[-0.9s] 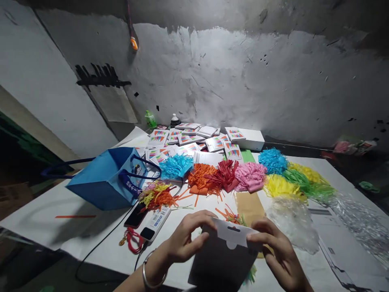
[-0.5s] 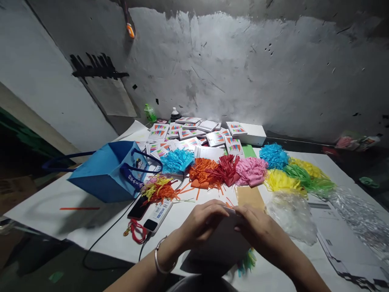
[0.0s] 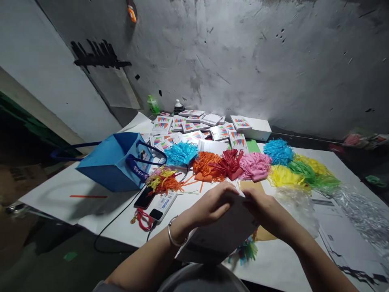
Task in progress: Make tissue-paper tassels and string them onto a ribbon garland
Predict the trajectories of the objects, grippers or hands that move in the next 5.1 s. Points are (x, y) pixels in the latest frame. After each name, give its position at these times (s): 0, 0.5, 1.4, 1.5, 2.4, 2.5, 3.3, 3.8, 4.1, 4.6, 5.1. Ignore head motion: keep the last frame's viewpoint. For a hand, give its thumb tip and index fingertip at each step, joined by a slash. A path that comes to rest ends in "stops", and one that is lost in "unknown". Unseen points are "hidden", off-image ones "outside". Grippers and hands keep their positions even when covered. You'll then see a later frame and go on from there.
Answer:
flat white cardboard package: (218, 231) (218, 231) (222, 229) (220, 227) (188, 226) (184, 224) (196, 204) stops
multicolored tissue tassel bunch: (246, 246) (246, 246) (246, 246) (246, 246) (231, 228) (230, 227) (235, 224) stops
left hand: (228, 205)/(239, 196) (229, 207)/(241, 197) (233, 210)/(242, 194) (233, 208)/(241, 188) (204, 183)/(198, 190) (201, 181)/(196, 187) (247, 191)/(244, 194) (250, 187)/(246, 193) stops
right hand: (247, 202)/(240, 199) (249, 204)/(244, 201) (244, 213)/(251, 222) (243, 216)/(248, 225) (236, 219)/(233, 206) (238, 227)/(236, 212) (248, 212)/(253, 203) (250, 190)/(248, 189) stops

